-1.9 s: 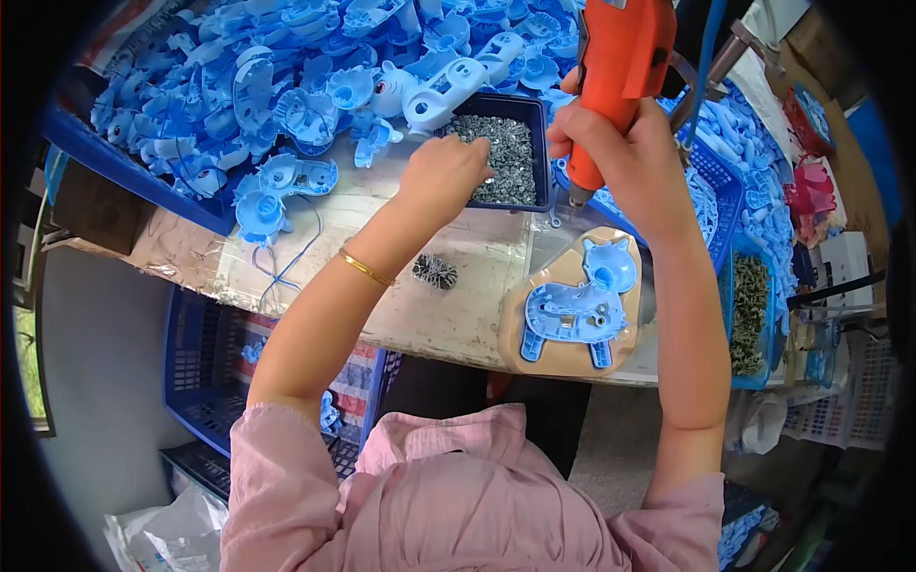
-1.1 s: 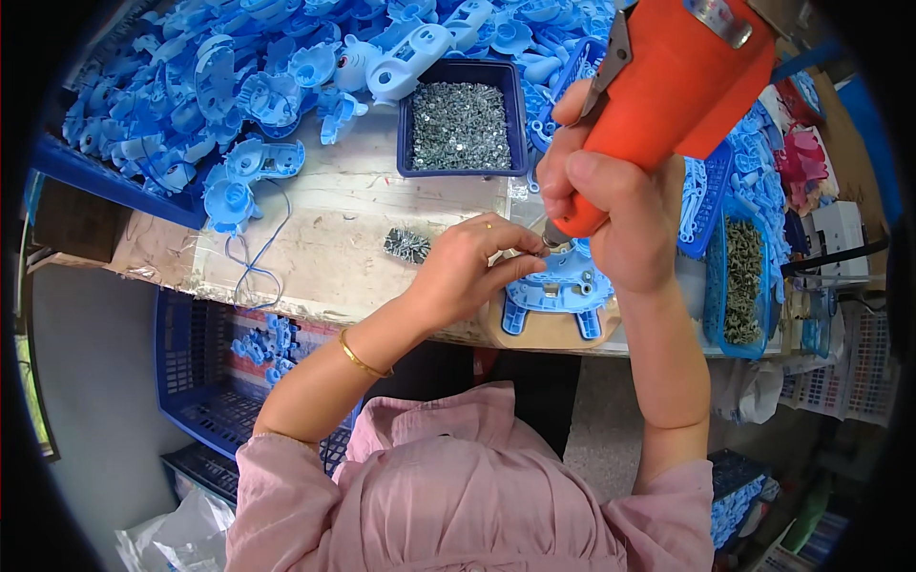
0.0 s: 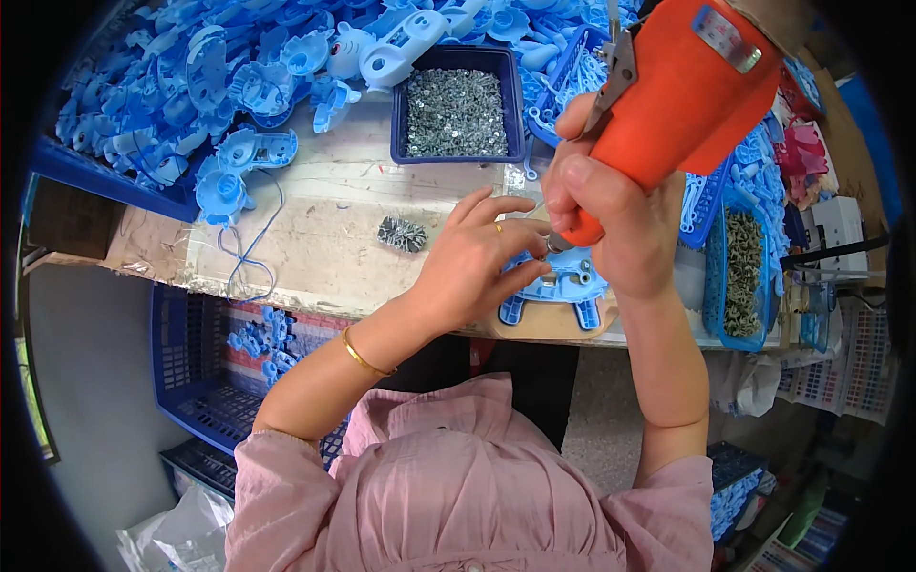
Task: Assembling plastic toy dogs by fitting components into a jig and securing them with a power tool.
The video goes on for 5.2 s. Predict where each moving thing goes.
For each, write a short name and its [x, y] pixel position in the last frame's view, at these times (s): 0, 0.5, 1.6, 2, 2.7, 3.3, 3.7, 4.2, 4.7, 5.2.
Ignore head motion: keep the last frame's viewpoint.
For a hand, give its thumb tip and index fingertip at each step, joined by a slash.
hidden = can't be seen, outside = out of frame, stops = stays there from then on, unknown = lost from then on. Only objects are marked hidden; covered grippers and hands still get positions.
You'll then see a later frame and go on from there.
orange electric screwdriver: [670, 107] [647, 121] outside stops
black pneumatic screwdriver: hidden hidden hidden [606, 5] [753, 155] [704, 45] outside stops
beige molded jig: [551, 315] [551, 315] [551, 315] [551, 315] [551, 315] [551, 315] [551, 315] [606, 241] [557, 262] [557, 262]
blue toy dog half shell: [555, 279] [554, 277] [556, 267] [584, 272] [579, 260] [597, 315] [266, 379] hidden hidden hidden
blue plastic toy leg: hidden hidden hidden hidden hidden hidden hidden [685, 232] [608, 299] [556, 286]
left hand: [542, 272]/[536, 251] [536, 280]/[536, 226] [522, 283]/[511, 229] [547, 310]/[560, 276] [560, 306]/[567, 283] [509, 361]/[514, 337] [264, 406]/[247, 357] [580, 337]/[636, 309] [554, 337]/[598, 310] [509, 325]/[553, 304]
right hand: [569, 160]/[556, 117] [555, 178]/[545, 136] [684, 117]/[683, 81] unknown

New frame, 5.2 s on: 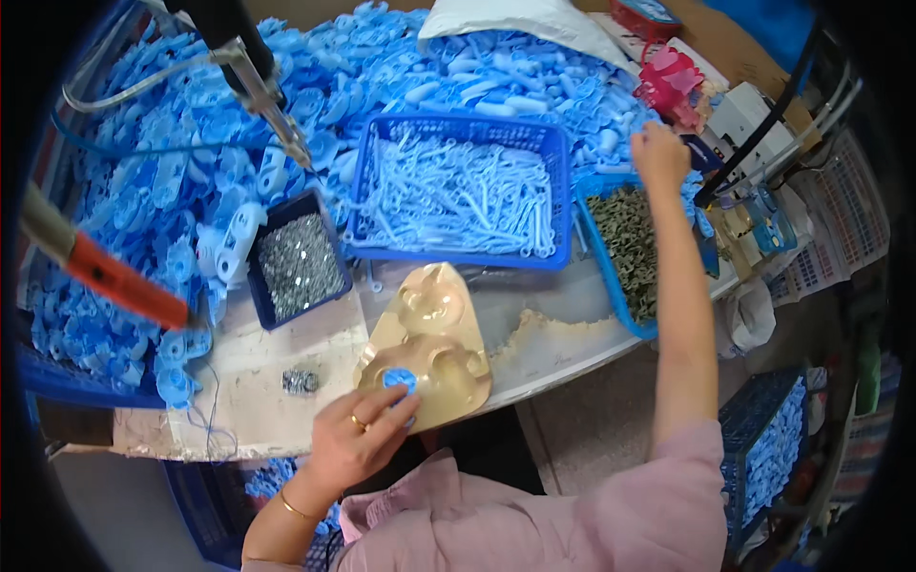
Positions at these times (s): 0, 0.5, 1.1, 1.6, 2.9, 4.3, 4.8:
blue toy dog half shell: hidden hidden [202, 282] [217, 321] [421, 347] [431, 354] [432, 343]
blue toy dog half shell: [236, 243] [236, 243] [236, 243] [257, 288] [246, 323] stops
blue plastic toy leg: [399, 386] [388, 381] [388, 406] stops
blue plastic toy leg: hidden [455, 367] [451, 367] [453, 368] hidden [465, 385] [465, 385]
thin blue rod with ring ends: hidden hidden hidden hidden hidden [475, 293] [392, 356]
left hand: [399, 422]/[416, 396] [406, 423]/[404, 391] [222, 316]/[211, 305] [185, 376]/[195, 366] [399, 405]/[363, 348] [418, 381]/[412, 343] [386, 355]/[405, 356]
right hand: [637, 131]/[644, 128] [481, 400]/[475, 388] [465, 385]/[461, 379] [460, 381]/[458, 375] [446, 390]/[410, 377] [476, 288]/[482, 290] [646, 230]/[647, 222]

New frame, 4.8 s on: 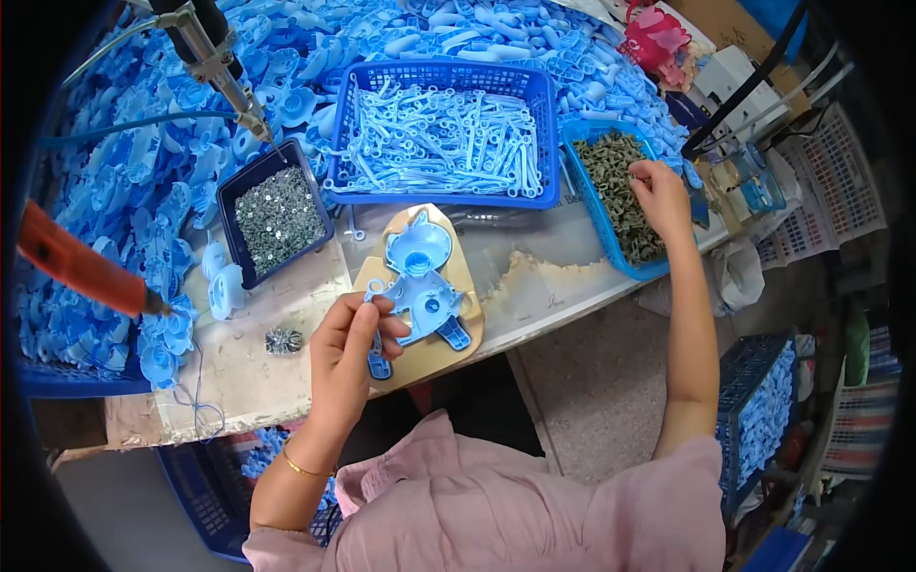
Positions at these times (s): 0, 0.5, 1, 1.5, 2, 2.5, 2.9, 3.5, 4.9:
orange electric screwdriver: [79, 265] [79, 265] [79, 265] [79, 265] [79, 265] [79, 265] [79, 265] [79, 265] [239, 132]
blue toy dog half shell: [421, 297] [421, 297] [421, 297] [421, 297] [415, 307] [412, 306] [412, 311] [410, 310] [383, 321]
thin blue rod with ring ends: [375, 307] [390, 328] [428, 319] [420, 330] [403, 326] [401, 311] [408, 316] hidden [401, 311]
small olive-gray clip: hidden [625, 180] [449, 302] [433, 315] [432, 305] [436, 300] [434, 307] hidden hidden
left hand: [368, 306]/[388, 307] [384, 318]/[404, 322] [434, 318]/[422, 312] [429, 330]/[415, 324] [413, 333]/[399, 306] [388, 325]/[371, 299] [389, 329]/[381, 326] [396, 324]/[381, 313] [296, 238]/[296, 225]
right hand: [631, 178]/[632, 170] [633, 176]/[624, 174] [454, 287]/[446, 286] [433, 310]/[439, 316] [433, 306]/[426, 286] [436, 294]/[431, 280] [440, 308]/[435, 297] [329, 280]/[312, 250] [243, 174]/[250, 131]

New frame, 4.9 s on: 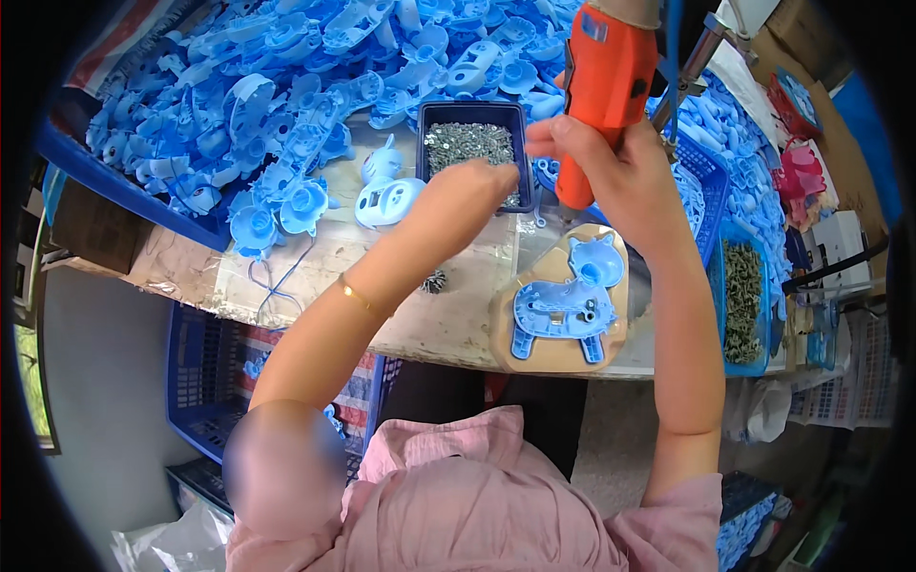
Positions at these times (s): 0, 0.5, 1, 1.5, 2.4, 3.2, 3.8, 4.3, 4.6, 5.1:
orange electric screwdriver: [604, 93] [668, 120] [671, 147] [630, 176] [638, 195] [682, 137] [339, 6] stops
black pneumatic screwdriver: [687, 50] [687, 50] [687, 50] [687, 50] [687, 50] [687, 50] [687, 50] [728, 150] [748, 202] [744, 199]
left hand: [490, 192]/[496, 180] [542, 270]/[535, 255] [554, 301]/[548, 288] [541, 334]/[532, 258] [541, 321]/[529, 256] [527, 256]/[530, 254] [464, 237]/[471, 230] [556, 355]/[573, 339] [559, 350]/[575, 330] [551, 346]/[572, 326]
right hand: [558, 120]/[559, 85] [591, 149]/[581, 125] [582, 184]/[568, 149] [556, 218]/[547, 188] [568, 225]/[568, 212] [600, 173]/[588, 138] [750, 67]/[767, 34] [813, 131]/outside [747, 172]/[721, 101] [737, 163]/[744, 89]

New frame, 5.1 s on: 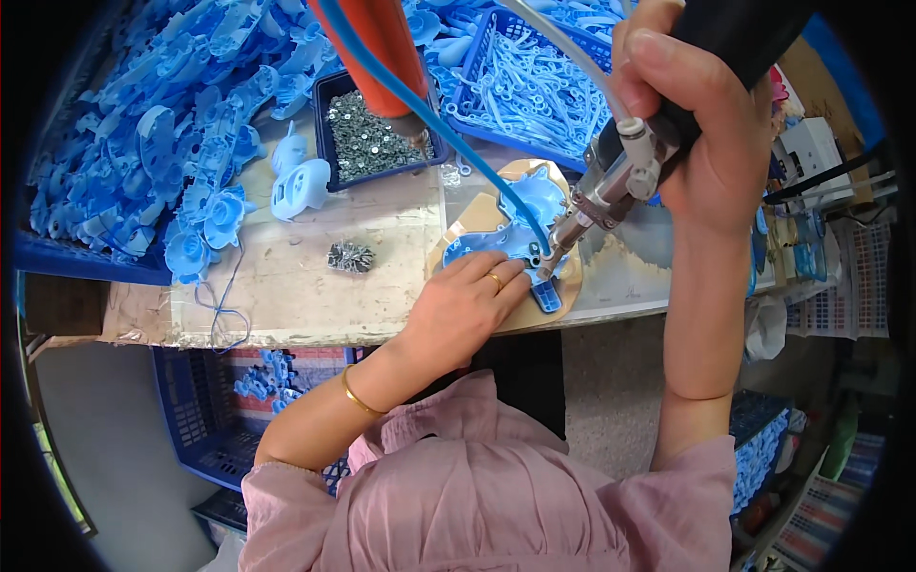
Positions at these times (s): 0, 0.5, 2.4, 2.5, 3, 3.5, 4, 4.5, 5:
black pneumatic screwdriver: [684, 86] [688, 115] outside stops
blue plastic toy leg: hidden hidden [577, 291] [568, 291] [510, 290] [502, 292] [484, 295] [475, 294] [473, 298]
left hand: [500, 302]/[519, 276] [500, 306]/[519, 279] [556, 318]/[590, 292] [550, 322]/[580, 291] [504, 313]/[517, 288] [497, 317]/[508, 296] [477, 321]/[486, 297] [471, 315]/[478, 294] [470, 320]/[474, 298]
right hand: [648, 25]/outside [616, 67]/[650, 10] [652, 161]/[654, 188] [667, 142]/[665, 160] [721, 146]/[727, 133] [736, 135]/[748, 125] [752, 174]/[752, 156] [759, 184]/[760, 169] [752, 215]/[751, 210]

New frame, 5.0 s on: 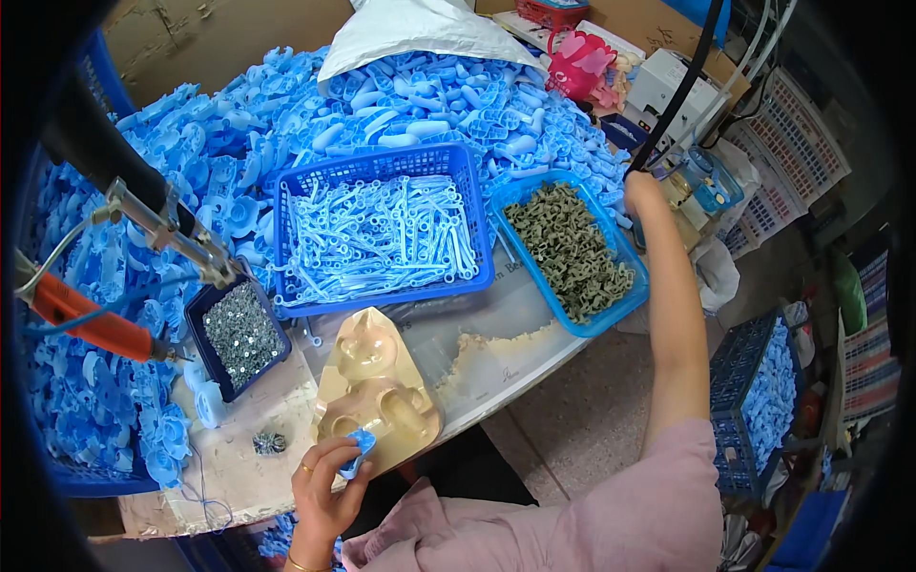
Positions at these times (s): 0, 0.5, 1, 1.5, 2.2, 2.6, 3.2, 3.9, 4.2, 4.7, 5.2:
blue plastic toy leg: [358, 449] [356, 450] [355, 454] [338, 455] [349, 444] [345, 435] [347, 428] stops
blue plastic toy leg: hidden hidden hidden hidden hidden hidden hidden hidden hidden [434, 82] [402, 407]
left hand: [367, 465]/[355, 451] [363, 468]/[354, 455] [365, 468]/[352, 455] [350, 471]/[335, 459] [353, 472]/[354, 451] [349, 462]/[348, 439] [354, 447]/[345, 427] [356, 452]/[348, 435] [361, 449]/[354, 431] [358, 454]/[351, 435] [374, 463]/[360, 432]
right hand: [629, 198]/[628, 193] [636, 225]/[640, 216] [560, 165]/[561, 158] [439, 128]/[447, 112] [492, 129]/[495, 119] [402, 147]/[408, 137] [449, 129]/[445, 110] [468, 127]/[467, 111] [466, 115]/[462, 103] [444, 93]/[437, 77] [424, 430]/[408, 413]

